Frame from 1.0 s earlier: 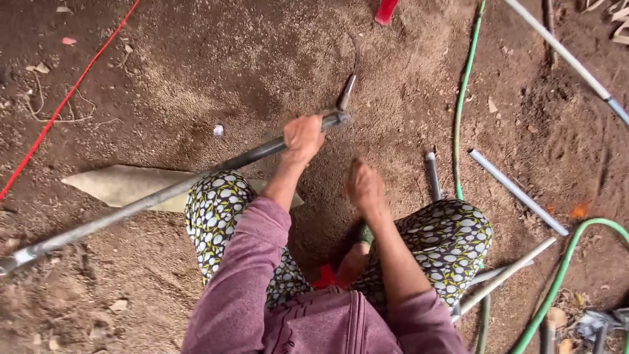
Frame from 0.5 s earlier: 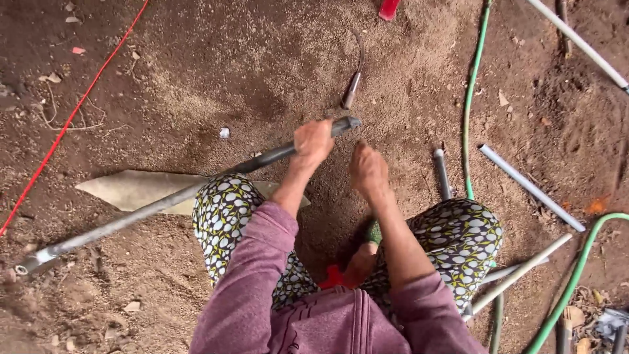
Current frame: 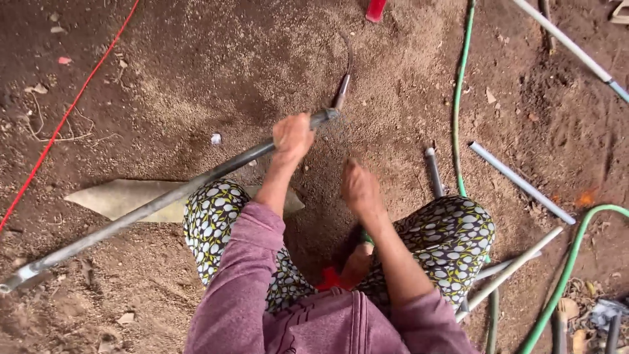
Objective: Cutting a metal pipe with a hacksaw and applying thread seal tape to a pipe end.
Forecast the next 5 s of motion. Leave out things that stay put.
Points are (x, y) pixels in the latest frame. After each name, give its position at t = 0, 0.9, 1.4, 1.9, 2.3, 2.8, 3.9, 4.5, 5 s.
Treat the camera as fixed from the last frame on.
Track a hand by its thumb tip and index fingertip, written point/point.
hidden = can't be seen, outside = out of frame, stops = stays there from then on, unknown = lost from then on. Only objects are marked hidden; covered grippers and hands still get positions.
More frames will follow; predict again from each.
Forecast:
long gray pipe with elbow fitting: (175, 195) (170, 193) (175, 209) (160, 220) (144, 248) (164, 245) stops
hacksaw blade with plastic-wrapped grip: hidden (333, 152) (374, 133) (439, 104) (433, 95) (473, 83) (446, 89) (450, 80) (468, 74)
left hand: (307, 125)/(309, 127) (310, 131)/(311, 135) (323, 139)/(321, 140) (319, 155)/(315, 138) (328, 204)/(325, 185) (366, 163)/(367, 166) (383, 187)/(380, 176) (353, 177)/(362, 182) (353, 176)/(357, 176)
right hand: (350, 165)/(348, 167) (346, 164)/(346, 172) (352, 156)/(347, 164) (426, 156)/(407, 162) (428, 145)/(403, 151) (437, 139)/(409, 142) (417, 139)/(413, 146) (422, 131)/(411, 136) (420, 132)/(408, 136)

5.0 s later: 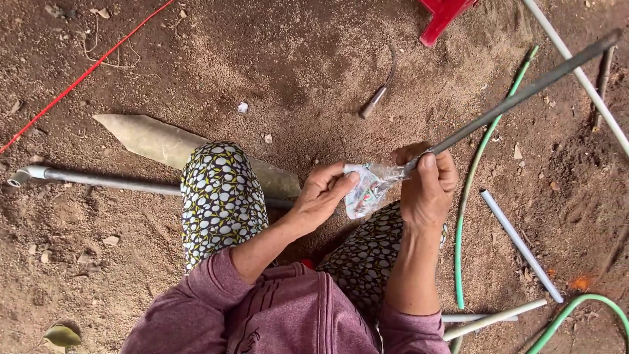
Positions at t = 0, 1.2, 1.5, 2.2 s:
hacksaw blade with plastic-wrapped grip: (488, 116) (455, 110) (447, 108) (360, 73)
left hand: (354, 179)/(358, 180) (367, 165)/(363, 164) (373, 182)/(370, 172) (364, 160)/(361, 157)
right hand: (427, 156)/(416, 157) (408, 148)/(401, 158) (406, 147)/(399, 156) (366, 173)/(372, 149)

